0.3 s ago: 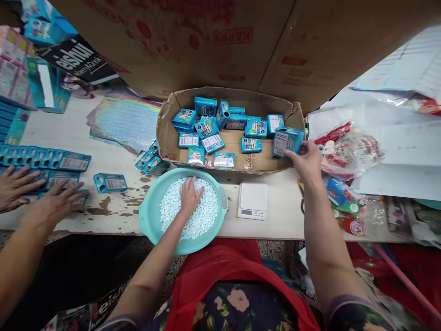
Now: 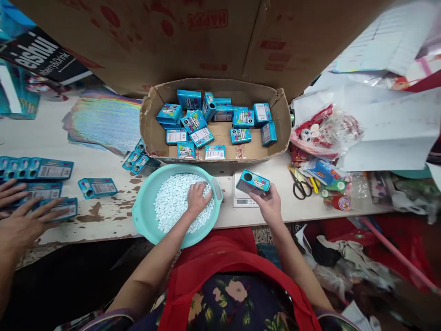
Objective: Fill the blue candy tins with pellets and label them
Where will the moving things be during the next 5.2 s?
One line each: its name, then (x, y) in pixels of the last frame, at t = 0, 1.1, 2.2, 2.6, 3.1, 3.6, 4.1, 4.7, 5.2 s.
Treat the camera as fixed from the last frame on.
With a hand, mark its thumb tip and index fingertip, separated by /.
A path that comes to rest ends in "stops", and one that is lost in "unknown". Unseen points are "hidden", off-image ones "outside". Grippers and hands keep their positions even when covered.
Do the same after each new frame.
blue candy tin: (253, 183) (237, 204) (238, 218) (225, 216) (223, 216) (223, 214) (223, 211) (224, 212) (235, 214)
left hand: (209, 190)/(207, 186) (212, 192)/(211, 186) (213, 187)/(214, 193) (213, 189)/(211, 189) (213, 186)/(211, 190) (211, 186)/(212, 193) (212, 188)/(213, 194) (207, 189)/(210, 192) (217, 217)/(213, 214)
right hand: (250, 193)/(258, 186) (239, 196)/(235, 194) (232, 221)/(237, 213) (218, 217)/(222, 208) (216, 216)/(219, 206) (216, 216)/(219, 206) (216, 214)/(219, 205) (222, 216)/(226, 205) (230, 218)/(236, 207)

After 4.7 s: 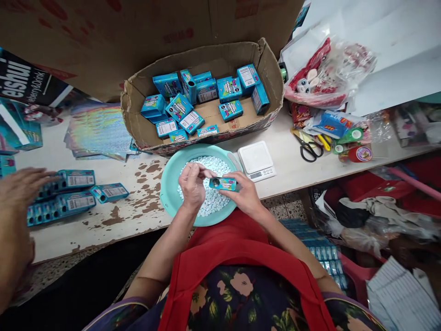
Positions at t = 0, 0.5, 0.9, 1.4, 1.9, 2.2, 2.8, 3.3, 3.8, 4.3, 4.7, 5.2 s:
blue candy tin: (223, 184) (235, 184) (214, 188) (212, 190) (214, 188) (215, 188) (225, 193) (262, 154) stops
blue candy tin: (192, 121) (192, 121) (192, 121) (192, 121) (192, 121) (192, 121) (192, 121) (195, 117) (193, 119) (186, 123) (241, 179) (276, 187)
left hand: (198, 163)/(204, 167) (223, 195)/(219, 193) (191, 174)/(195, 177) (188, 169)/(190, 172) (193, 168)/(197, 175) (190, 166)/(196, 173) (206, 177)/(204, 170) (197, 120)/(198, 112) (211, 123)/(198, 121) (193, 130)/(188, 128) (233, 179)/(232, 172) (221, 176)/(220, 180)
right hand: (222, 189)/(225, 177) (231, 189)/(235, 177) (211, 192)/(212, 182) (207, 194)/(208, 184) (210, 195)/(211, 184) (210, 193)/(212, 181) (224, 201)/(227, 186) (261, 157)/(268, 149) (300, 166)/(304, 161) (271, 177)/(272, 170) (238, 191)/(241, 171) (269, 191)/(275, 187)

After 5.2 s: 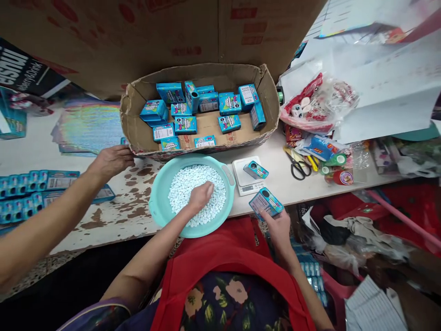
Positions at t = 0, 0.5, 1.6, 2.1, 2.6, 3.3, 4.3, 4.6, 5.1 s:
blue candy tin: (256, 170) (256, 170) (256, 170) (256, 170) (256, 170) (256, 170) (257, 169) (250, 165) (125, 181)
blue candy tin: (266, 203) (275, 203) (288, 204) (283, 204) (283, 202) (284, 202) (281, 203) (279, 201) (264, 196)
left hand: (213, 187)/(212, 191) (222, 158)/(218, 173) (254, 137)/(250, 152) (222, 163)/(221, 172) (254, 168)/(252, 170) (262, 139)/(256, 149) (251, 171)/(249, 167) (245, 170)/(241, 171) (124, 184)/(122, 191)
right hand: (259, 208)/(265, 203) (269, 206)/(274, 202) (282, 205)/(286, 204) (277, 205)/(282, 203) (277, 204)/(281, 201) (279, 203)/(283, 201) (275, 203)/(280, 200) (275, 203)/(279, 198) (258, 199)/(264, 192)

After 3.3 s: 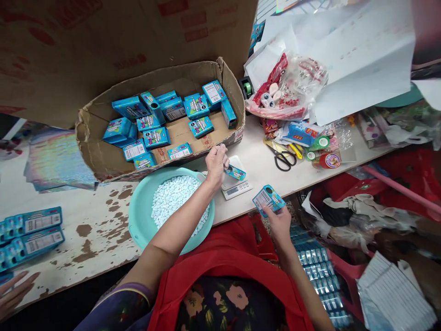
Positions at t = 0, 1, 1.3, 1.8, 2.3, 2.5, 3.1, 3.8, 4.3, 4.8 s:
blue candy tin: (235, 172) (234, 171) (225, 170) (99, 210) (94, 211) stops
blue candy tin: (269, 200) (265, 202) (263, 200) (243, 200) (238, 201) (237, 202) (187, 217) stops
left hand: (225, 142)/(224, 153) (226, 175)/(225, 171) (219, 177)/(216, 177) (99, 215)/(99, 222) (170, 196)/(174, 196) (209, 200)/(207, 192) (158, 206)/(162, 209) (153, 202)/(158, 206) (156, 204)/(164, 211) (158, 204)/(168, 206)
right hand: (262, 203)/(268, 199) (259, 204)/(265, 198) (258, 204)/(264, 197) (235, 205)/(244, 196) (234, 206)/(243, 195) (233, 207)/(243, 196) (184, 224)/(187, 211) (180, 222)/(178, 213) (181, 223)/(182, 213) (183, 223)/(181, 215)

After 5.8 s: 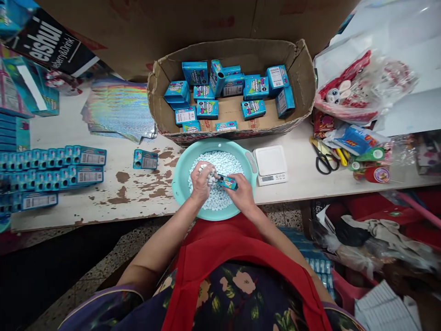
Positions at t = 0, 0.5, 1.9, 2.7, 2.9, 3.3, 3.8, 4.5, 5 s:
blue candy tin: (227, 182) (224, 184) (231, 179) (233, 176) (231, 180) (230, 180) (284, 162) (279, 159) (279, 159)
left hand: (212, 165)/(211, 168) (211, 156)/(212, 166) (221, 171)/(228, 174) (209, 166)/(209, 176) (208, 158)/(207, 170) (205, 149)/(209, 166) (212, 165)/(214, 168) (220, 163)/(220, 167) (230, 167)/(230, 171)
right hand: (226, 185)/(226, 177) (221, 187)/(222, 178) (223, 183)/(227, 173) (232, 180)/(237, 171) (228, 183)/(228, 174) (227, 183)/(228, 174) (281, 165)/(289, 158) (307, 175)/(310, 174) (294, 168)/(298, 164)

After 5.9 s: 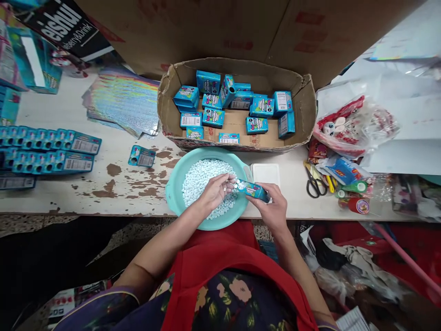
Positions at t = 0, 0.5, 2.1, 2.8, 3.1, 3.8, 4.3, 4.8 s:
blue candy tin: (252, 190) (228, 182) (122, 167) stops
blue candy tin: (262, 106) (262, 106) (259, 106) (266, 161) (252, 183) (251, 194) (225, 196) (226, 198)
left hand: (230, 174)/(234, 177) (225, 191)/(225, 169) (134, 177)/(117, 173) (220, 199)/(213, 190) (220, 197)/(218, 195) unknown
right hand: (249, 195)/(255, 184) (222, 188)/(229, 177) (252, 118)/(262, 99) (263, 176)/(262, 153) (257, 188)/(250, 182) (251, 198)/(265, 184) (218, 200)/(223, 192) (217, 203)/(225, 194)

